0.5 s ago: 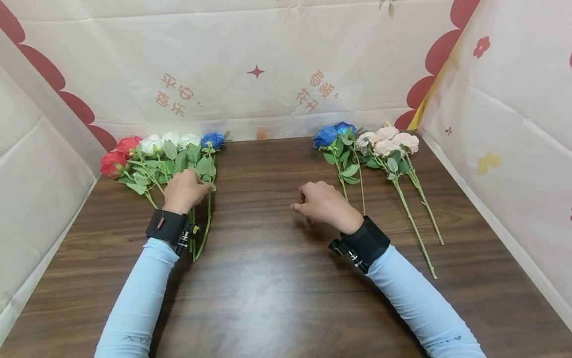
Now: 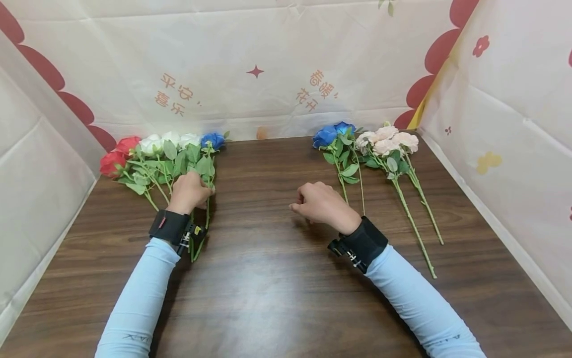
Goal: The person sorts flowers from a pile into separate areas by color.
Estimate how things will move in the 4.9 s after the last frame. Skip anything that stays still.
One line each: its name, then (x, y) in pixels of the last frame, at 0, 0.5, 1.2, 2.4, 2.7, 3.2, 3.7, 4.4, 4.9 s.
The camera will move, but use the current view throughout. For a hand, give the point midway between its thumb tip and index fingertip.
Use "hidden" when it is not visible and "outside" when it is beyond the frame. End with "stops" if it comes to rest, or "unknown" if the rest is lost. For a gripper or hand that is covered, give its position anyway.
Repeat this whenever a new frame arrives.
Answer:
blue rose: (210, 179) (209, 173) (224, 167) (279, 178) (280, 178) (292, 181) (313, 171) (320, 175) (318, 174)
left hand: (217, 195) (218, 190) (237, 182) (286, 202) stops
right hand: (304, 211) (305, 211) (305, 208) (283, 197) (284, 196) (299, 193) (319, 183) (329, 185) (329, 183)

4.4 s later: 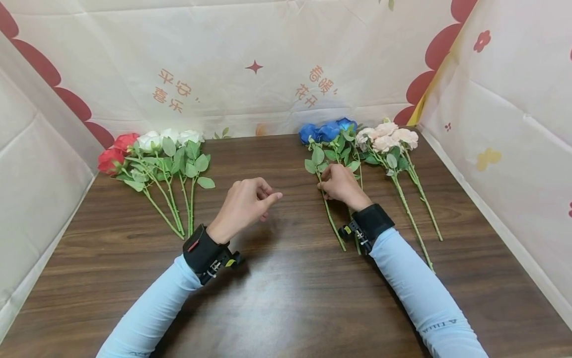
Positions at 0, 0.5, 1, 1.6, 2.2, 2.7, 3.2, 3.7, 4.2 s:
white rose: (194, 175) (194, 175) (194, 175) (194, 175) (194, 175) (193, 173) (202, 171) (213, 164) (250, 170)
left hand: (287, 198) (286, 199) (279, 195) (223, 183) (200, 191) (198, 190) (205, 184) (222, 176) (258, 184)
right hand: (329, 182) (328, 180) (317, 182) (299, 194) (294, 197) (294, 198) (295, 197) (296, 196) (285, 202)

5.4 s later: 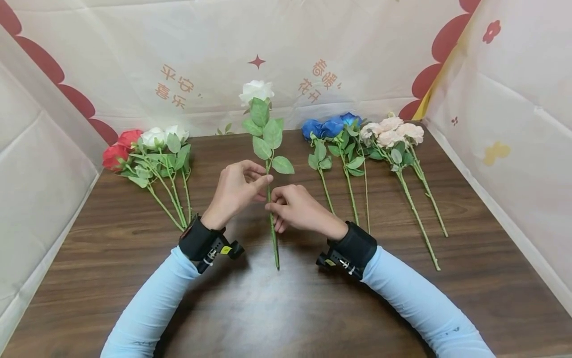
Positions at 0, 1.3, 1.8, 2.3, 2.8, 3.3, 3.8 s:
white rose: (268, 162) (304, 169) stops
left hand: (278, 176) (274, 174) (272, 173) (263, 170) (211, 177) (195, 185) (194, 188)
right hand: (278, 210) (323, 198) (319, 198) (308, 194) (297, 203) stops

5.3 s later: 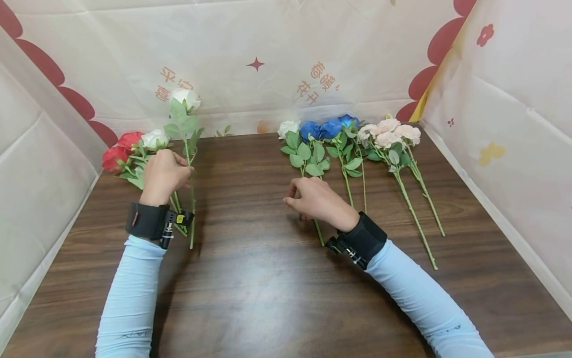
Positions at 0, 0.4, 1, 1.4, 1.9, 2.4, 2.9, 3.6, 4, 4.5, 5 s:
white rose: (189, 159) (219, 162) (262, 163) (264, 161) (264, 161) (271, 167) (278, 171) (282, 171) stops
left hand: (200, 168) (228, 174) (273, 180) (275, 176) (276, 175) (252, 158) (253, 160) (248, 159) (249, 159) (239, 159) (185, 178)
right hand: (295, 201) (295, 201) (276, 209) (276, 211) (276, 210) (288, 206) (297, 200) (300, 193) (300, 196) (297, 190) (297, 190)

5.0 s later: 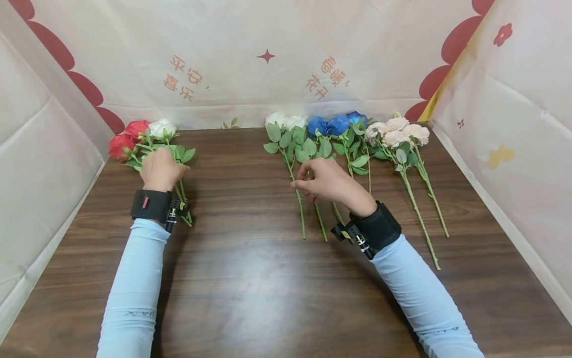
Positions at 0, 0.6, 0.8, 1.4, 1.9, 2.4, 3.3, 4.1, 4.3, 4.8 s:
white rose: (175, 157) (177, 161) (177, 160) (179, 145) (231, 149) (267, 156) (266, 160) (262, 165) stops
left hand: (192, 170) (188, 177) (188, 174) (191, 165) (247, 167) (281, 174) (276, 170) (248, 151) stops
right hand: (304, 186) (303, 188) (303, 188) (305, 185) (300, 190) (281, 200) (280, 204) (280, 190) stops

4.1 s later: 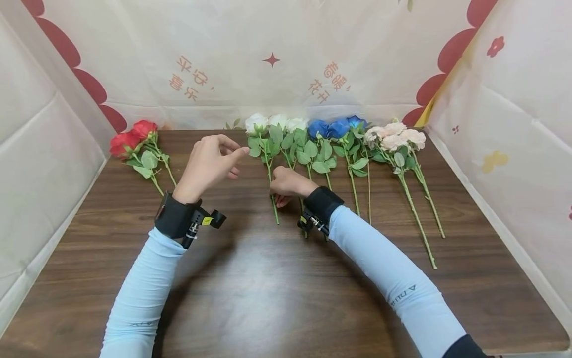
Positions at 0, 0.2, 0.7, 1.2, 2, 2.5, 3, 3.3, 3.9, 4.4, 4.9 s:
red rose: (165, 162) (165, 162) (165, 162) (165, 162) (165, 162) (174, 160) (176, 153) (181, 140) (235, 151) (296, 155) (299, 155)
left hand: (254, 150) (252, 149) (252, 150) (255, 154) (189, 164) (176, 174) (179, 169) (178, 163) (231, 174) (286, 180) (293, 182)
right hand: (283, 190) (285, 190) (283, 191) (295, 178) (298, 178) (297, 178) (297, 179) (298, 178) (297, 178) (284, 174) (289, 175)

